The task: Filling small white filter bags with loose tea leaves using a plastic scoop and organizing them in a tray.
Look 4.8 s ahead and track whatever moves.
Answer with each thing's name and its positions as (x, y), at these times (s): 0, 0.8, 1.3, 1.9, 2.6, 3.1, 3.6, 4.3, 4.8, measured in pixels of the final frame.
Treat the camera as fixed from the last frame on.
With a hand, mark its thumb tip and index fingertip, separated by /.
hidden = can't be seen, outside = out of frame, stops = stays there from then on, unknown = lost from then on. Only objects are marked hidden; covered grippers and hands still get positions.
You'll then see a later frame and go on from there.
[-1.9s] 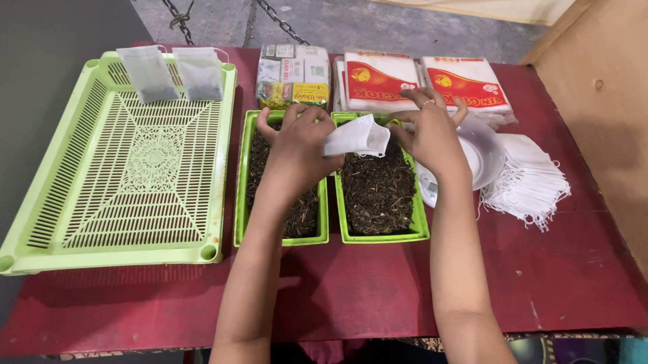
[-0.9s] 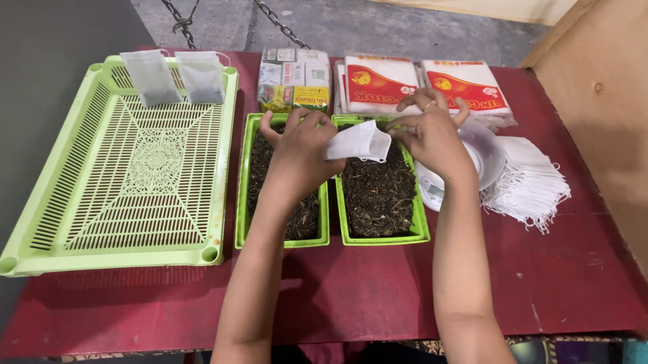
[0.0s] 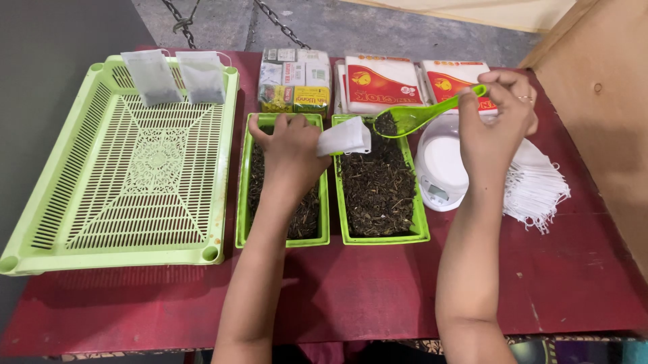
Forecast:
green plastic scoop: (417, 115) (390, 118) (414, 101) (383, 145) (391, 142) stops
white filter bag: (345, 138) (354, 141) (347, 127) (346, 124) (361, 125) (366, 126) (363, 105) (372, 94) (375, 114)
left hand: (316, 153)/(313, 147) (355, 166)/(333, 160) (346, 155)/(325, 150) (347, 147)/(326, 137) (367, 166)/(337, 124) (366, 153)/(345, 128) (364, 143)/(347, 130) (363, 139)/(353, 129) (366, 150)/(353, 131)
right hand: (466, 87)/(464, 95) (425, 119)/(418, 110) (452, 82)/(453, 88) (407, 132)/(416, 135) (383, 123)/(387, 129) (396, 115)/(396, 121) (371, 149)/(388, 135) (368, 133)/(373, 118) (378, 129)/(375, 121)

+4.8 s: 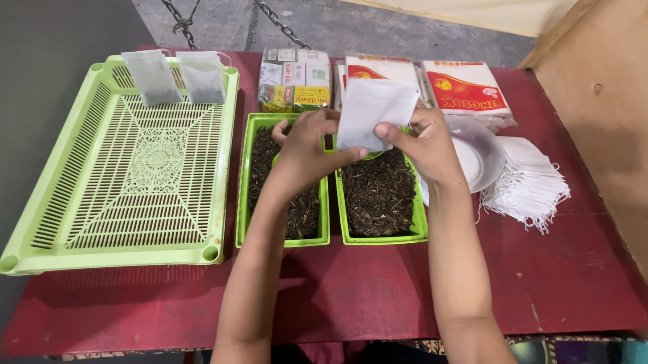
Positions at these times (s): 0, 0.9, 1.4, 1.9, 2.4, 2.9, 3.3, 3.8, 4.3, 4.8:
white filter bag: (375, 114) (373, 125) (361, 122) (362, 117) (364, 116) (435, 97) (485, 108) (472, 125) (462, 124) (462, 124)
left hand: (366, 150)/(352, 132) (370, 156)/(358, 142) (345, 134)/(339, 129) (332, 122)/(330, 123) (333, 118)/(331, 120) (405, 92)/(406, 98) (455, 104)/(457, 111) (446, 123)/(448, 116) (439, 111)/(436, 107) (437, 112)/(428, 106)
right hand: (377, 130)/(374, 122) (366, 141)/(366, 120) (367, 135)/(368, 125) (384, 123)/(393, 120) (390, 120)/(395, 120) (459, 104)/(463, 103) (497, 119)/(502, 119) (485, 137)/(489, 133) (501, 138)/(502, 130) (499, 136)/(501, 130)

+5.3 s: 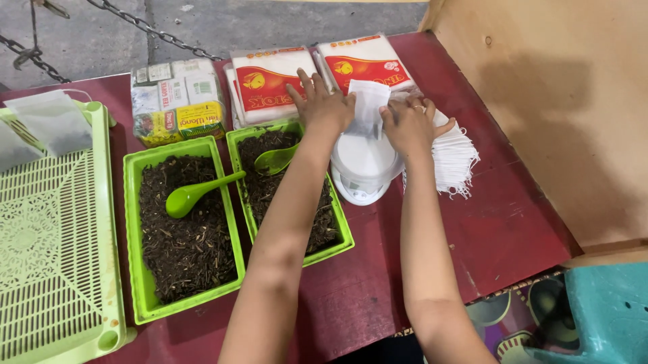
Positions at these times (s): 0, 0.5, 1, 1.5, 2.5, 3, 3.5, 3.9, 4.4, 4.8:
white filter bag: (367, 108) (366, 109) (358, 105) (219, 77) outside outside outside outside outside outside
left hand: (350, 95)/(339, 94) (346, 98)/(346, 96) (333, 99)/(333, 96) (186, 76)/(189, 71) outside outside outside outside outside (57, 135)/(50, 132)
right hand: (382, 108)/(387, 104) (388, 111)/(390, 107) (383, 109)/(385, 109) (244, 73)/(246, 69) outside outside outside/(23, 149) (30, 144)/(40, 136) (6, 146)/(13, 142) (56, 115)/(56, 111)

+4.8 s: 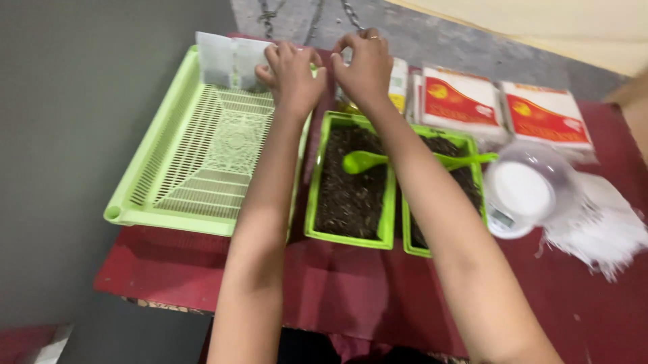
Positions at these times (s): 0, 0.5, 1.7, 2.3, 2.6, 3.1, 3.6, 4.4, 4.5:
white filter bag: hidden hidden (610, 197) (601, 185) (552, 153) (420, 163) (426, 165) (447, 159) (453, 160)
left hand: (321, 70)/(318, 66) (508, 127)/(507, 123) (594, 199)/(590, 197) (595, 164)/(605, 158) (527, 143)/(531, 112) (408, 168)/(398, 163) (417, 154)/(416, 154) (445, 158)/(430, 157) (454, 159)/(440, 161)
right hand: (335, 56)/(334, 53) (567, 120)/(562, 116) (611, 206)/(618, 196) (616, 165)/(615, 159) (544, 145)/(542, 139) (423, 174)/(418, 162) (442, 164)/(437, 166) (445, 154)/(455, 148) (443, 155)/(452, 149)

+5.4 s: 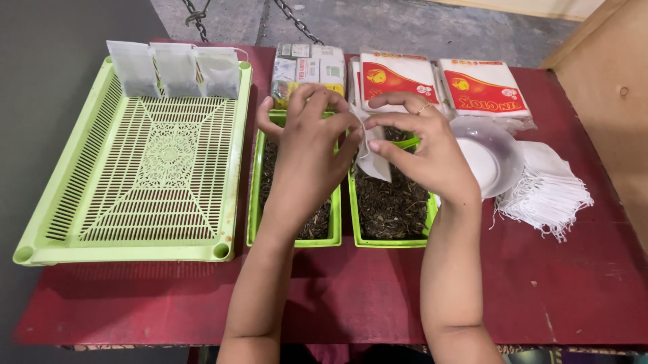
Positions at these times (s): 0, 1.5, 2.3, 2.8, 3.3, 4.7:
green plastic scoop: (404, 144) (404, 144) (404, 144) (404, 144) (404, 144) (385, 142)
white filter bag: (371, 148) (368, 148) (369, 152) (384, 145) (368, 139) (349, 136)
left hand: (359, 133)/(356, 136) (366, 132)/(358, 133) (385, 154)/(369, 109) (357, 186)/(349, 163) (370, 165)/(365, 148) (340, 157)/(331, 138)
right hand: (369, 142)/(364, 127) (393, 121)/(390, 118) (392, 129)/(386, 128) (413, 119)/(411, 114) (395, 131)/(389, 121) (390, 135)/(391, 131)

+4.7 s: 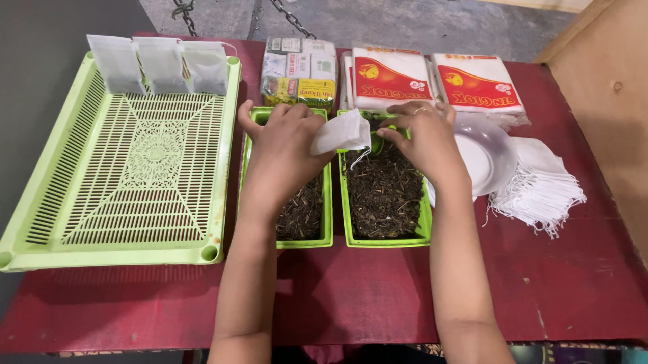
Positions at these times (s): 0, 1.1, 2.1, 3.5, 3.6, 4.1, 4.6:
green plastic scoop: (379, 140) (395, 162) (395, 127) (392, 129) (390, 132) (397, 149) (405, 141)
right hand: (383, 132)/(384, 128) (413, 148)/(412, 149) (404, 129)/(407, 129) (403, 128)/(405, 126) (400, 133)/(399, 128) (410, 140)/(415, 144) (426, 126)/(431, 130)

